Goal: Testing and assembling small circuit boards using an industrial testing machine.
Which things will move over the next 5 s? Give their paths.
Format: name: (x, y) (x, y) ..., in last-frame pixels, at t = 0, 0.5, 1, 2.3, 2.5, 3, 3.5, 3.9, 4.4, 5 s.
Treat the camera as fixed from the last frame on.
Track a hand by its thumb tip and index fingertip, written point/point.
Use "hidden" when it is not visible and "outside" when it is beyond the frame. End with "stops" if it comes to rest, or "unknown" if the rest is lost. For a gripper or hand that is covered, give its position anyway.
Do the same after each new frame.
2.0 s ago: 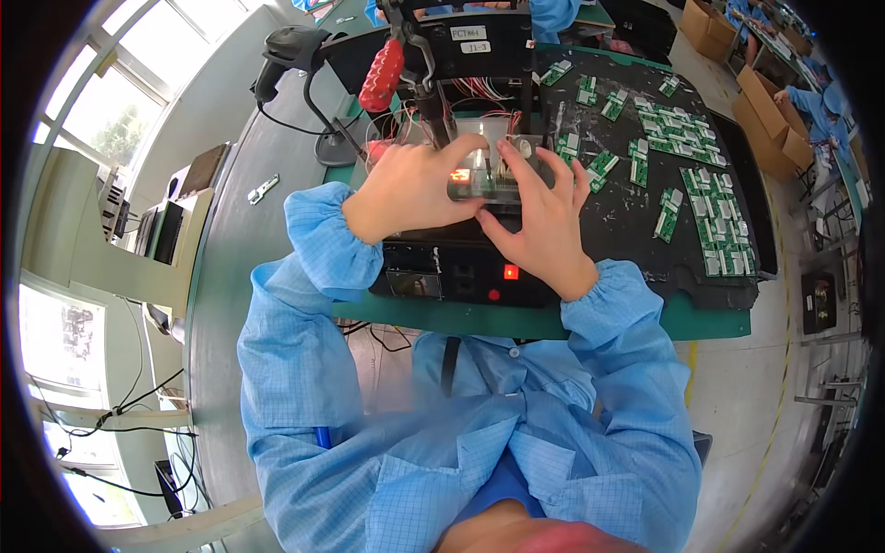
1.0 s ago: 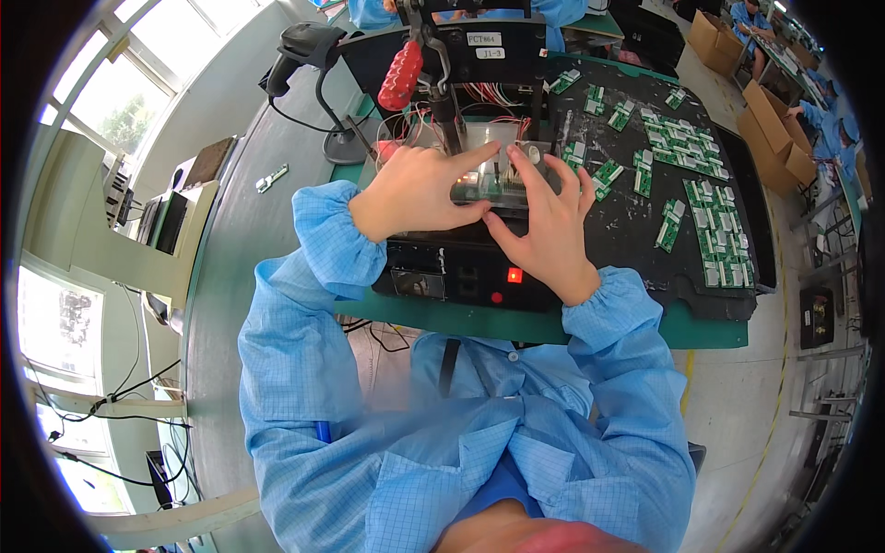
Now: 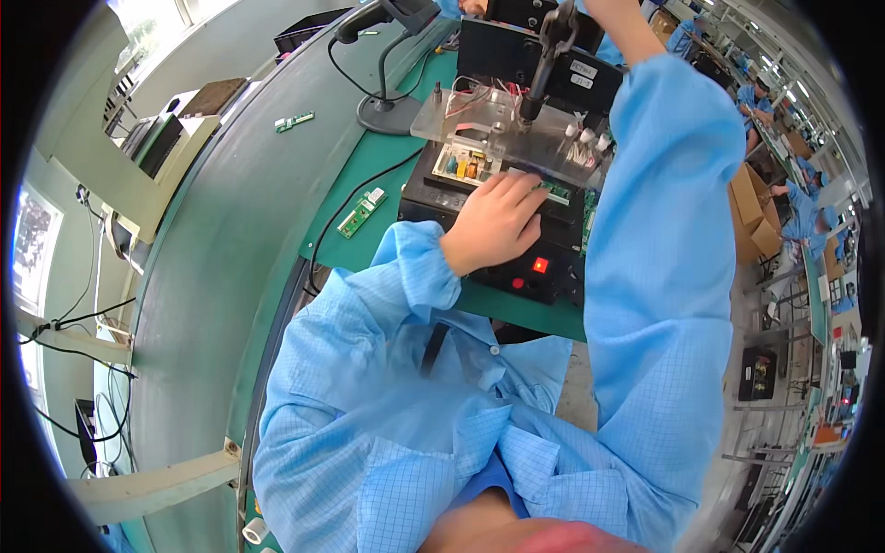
clear acrylic press plate: (512, 137) (512, 137) (512, 137) (512, 137) (512, 137) (512, 137) (512, 137) (512, 137) (512, 141) (506, 162)
small green circuit board: (548, 189) (532, 190) (378, 69) (226, 189) (240, 186) (255, 172) stops
small green circuit board: (602, 206) (602, 206) (602, 206) (602, 206) (602, 206) (633, 198) (508, 185) (509, 179) (538, 189) (538, 189)
left hand: (536, 220)/(542, 193) (516, 204)/(524, 190) (381, 63)/(388, 65) (206, 193)/(190, 190) (227, 180)/(222, 177) (302, 185)/(302, 181) (308, 187)/(308, 182) (318, 147)/(320, 142) outside (515, 203)/(545, 153)
right hand: outside (629, 113)/(623, 102) (611, 306)/(630, 294) (605, 305)/(619, 292) (613, 254)/(613, 234) (627, 203)/(632, 189) (513, 187)/(519, 175) (506, 183)/(513, 171) (546, 348)/(548, 330) (560, 280)/(562, 265)

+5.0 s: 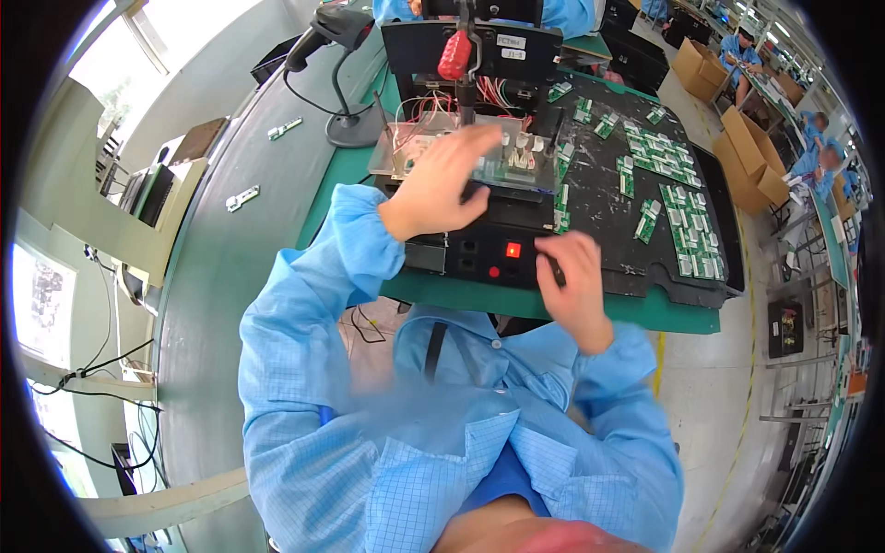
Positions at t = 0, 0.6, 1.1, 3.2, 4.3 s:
right hand: (542, 260)/(540, 244) (492, 174)/(518, 109) (503, 177)/(529, 113) (498, 186)/(523, 124) (496, 183)/(524, 113)

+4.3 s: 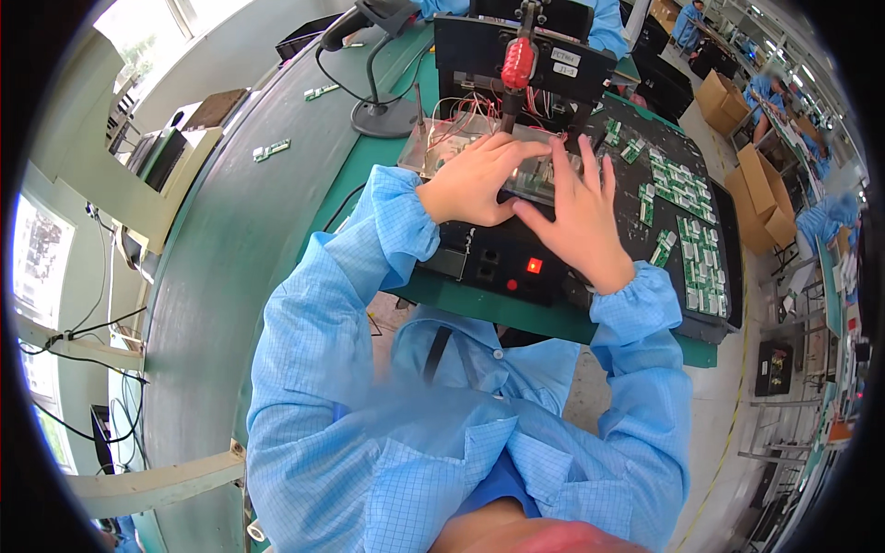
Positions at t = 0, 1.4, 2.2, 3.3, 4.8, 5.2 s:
small green circuit board: hidden hidden hidden hidden (529, 178) (544, 188)
left hand: (511, 200)/(546, 149) (513, 199)/(544, 146) (584, 230)/(578, 187) (580, 225)/(570, 199) (544, 247)/(541, 241) (538, 208)/(532, 183)
right hand: (528, 195)/(565, 130) (530, 202)/(563, 134) (552, 151)/(552, 143) (555, 152)/(553, 147) (507, 73)/(517, 41) outside

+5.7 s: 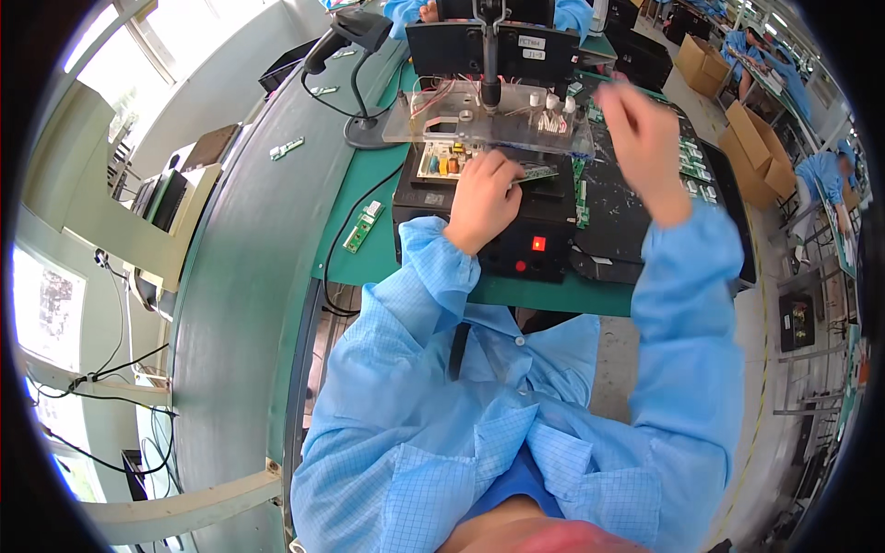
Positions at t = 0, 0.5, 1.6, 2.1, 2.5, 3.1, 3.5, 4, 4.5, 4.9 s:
clear acrylic press plate: (488, 123) (488, 123) (488, 123) (488, 123) (488, 123) (488, 123) (488, 123) (488, 136) (492, 150) (492, 150)
small green circuit board: (532, 174) (329, 120) (264, 220) (256, 231) (260, 207) stops
small green circuit board: hidden (662, 214) (662, 214) (657, 227) (659, 223) (534, 194) (505, 173) (523, 174) (523, 174) hidden
left hand: (516, 186)/(520, 173) (330, 121)/(335, 120) (252, 224)/(250, 222) (238, 222)/(228, 218) (323, 199)/(323, 190) (325, 199)/(327, 195) (329, 108)/(332, 104) outside (489, 155)/(499, 109) (506, 187)/(539, 128)
right hand: (607, 99)/(606, 102) (610, 276)/(604, 280) (609, 286)/(600, 287) (659, 207)/(667, 203) (653, 205)/(668, 207) (541, 196)/(532, 177) (501, 171)/(496, 157) (570, 278)/(565, 267) (602, 245)/(602, 228) (545, 170)/(570, 104)

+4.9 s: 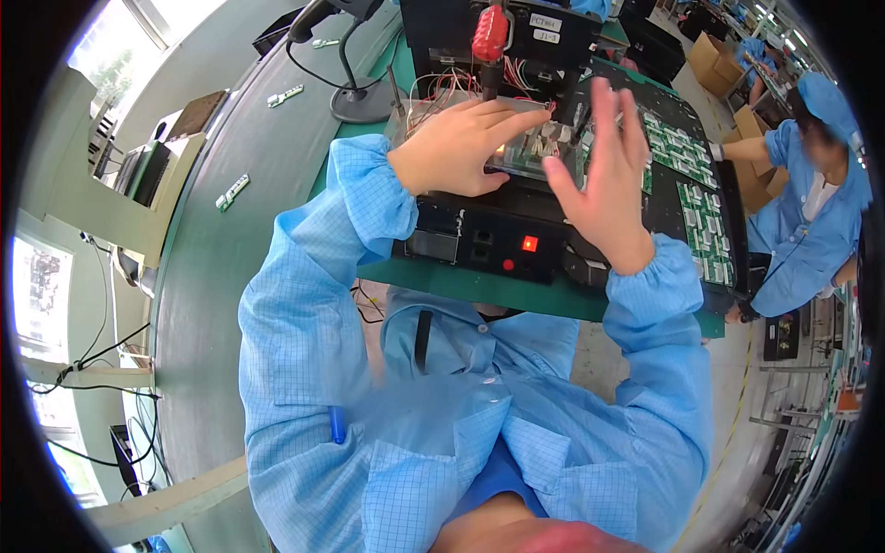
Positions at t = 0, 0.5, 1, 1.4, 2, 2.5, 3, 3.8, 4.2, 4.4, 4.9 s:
left hand: (501, 173)/(544, 113) (495, 177)/(539, 125) (495, 174)/(534, 120) (492, 182)/(538, 126) (494, 179)/(541, 123) (500, 178)/(544, 123) (499, 180)/(537, 117) (521, 182)/(531, 123) (525, 177)/(535, 123) (520, 166)/(532, 116) (526, 180)/(532, 121)
right hand: (546, 162)/(583, 92) (516, 186)/(551, 112) (520, 179)/(546, 98) (528, 181)/(549, 106) (528, 186)/(546, 113) (538, 171)/(551, 110) (557, 155)/(574, 102) (540, 137)/(545, 127) (547, 136)/(552, 129) (554, 131)/(554, 123) (558, 133)/(556, 126)

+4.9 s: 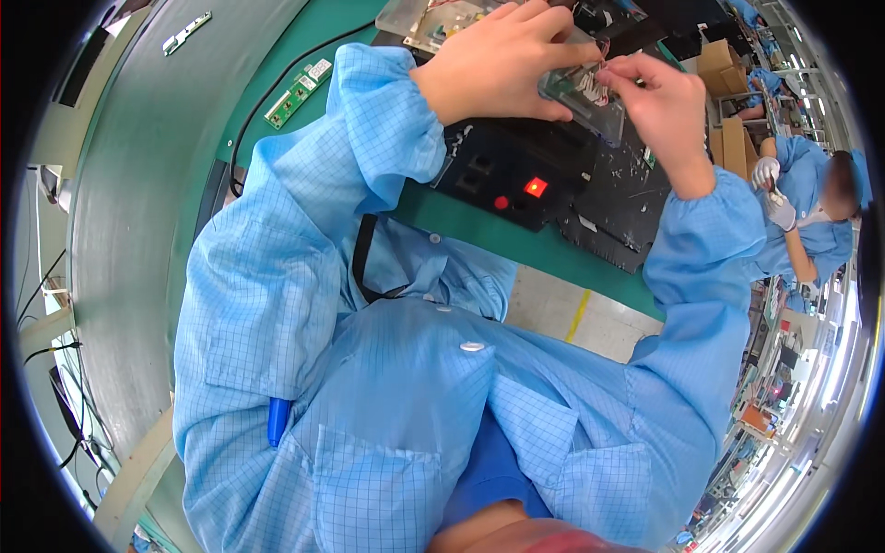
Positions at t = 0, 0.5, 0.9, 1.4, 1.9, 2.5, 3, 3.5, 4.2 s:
left hand: (558, 112)/(594, 52) (560, 111)/(595, 49) (565, 103)/(601, 62) (610, 160)/(619, 121) (619, 164)/(613, 112) (615, 163)/(614, 116) (612, 160)/(612, 114) (611, 158)/(611, 116) (574, 185)/(582, 159)
right hand: (606, 75)/(606, 67) (606, 70)/(610, 63) (612, 65)/(617, 56) (598, 65)/(605, 58) (608, 67)/(610, 56) (599, 59)/(611, 56) (599, 55)/(613, 58) (600, 56)/(608, 56) outside

